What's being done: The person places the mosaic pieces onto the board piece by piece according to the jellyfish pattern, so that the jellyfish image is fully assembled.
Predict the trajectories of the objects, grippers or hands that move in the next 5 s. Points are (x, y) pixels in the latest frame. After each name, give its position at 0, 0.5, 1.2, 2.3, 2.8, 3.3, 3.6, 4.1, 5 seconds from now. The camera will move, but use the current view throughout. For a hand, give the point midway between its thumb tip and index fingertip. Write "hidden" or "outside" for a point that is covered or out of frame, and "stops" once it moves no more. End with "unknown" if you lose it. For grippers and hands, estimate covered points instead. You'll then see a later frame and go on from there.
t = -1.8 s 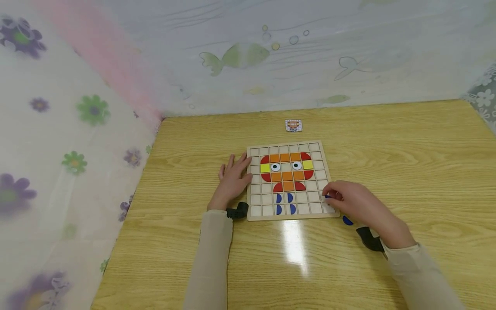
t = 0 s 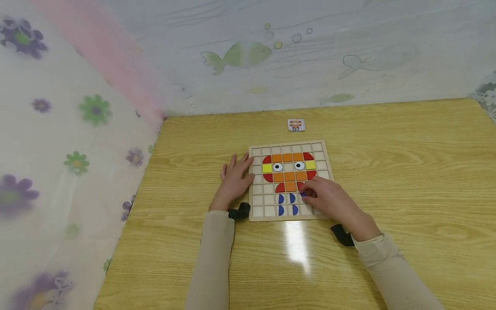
blue semicircle mosaic piece: (350, 223) (350, 223) (350, 223) (350, 223) (349, 220) (351, 218) (350, 216) (340, 210) (313, 206)
right hand: (299, 197) (304, 194) (332, 198) (346, 217) (340, 218) (342, 216) (345, 216) (335, 209) (308, 205)

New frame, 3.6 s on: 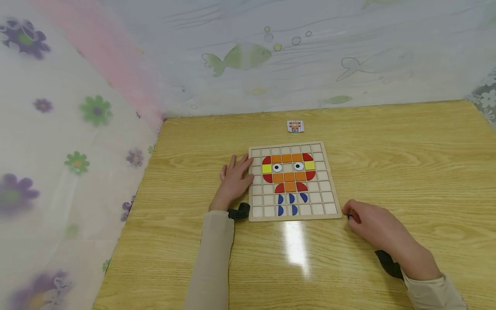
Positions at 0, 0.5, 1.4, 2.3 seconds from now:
blue semicircle mosaic piece: (349, 216) (338, 210) (312, 206) (307, 207)
right hand: (344, 215) (334, 209) (307, 206) (301, 209)

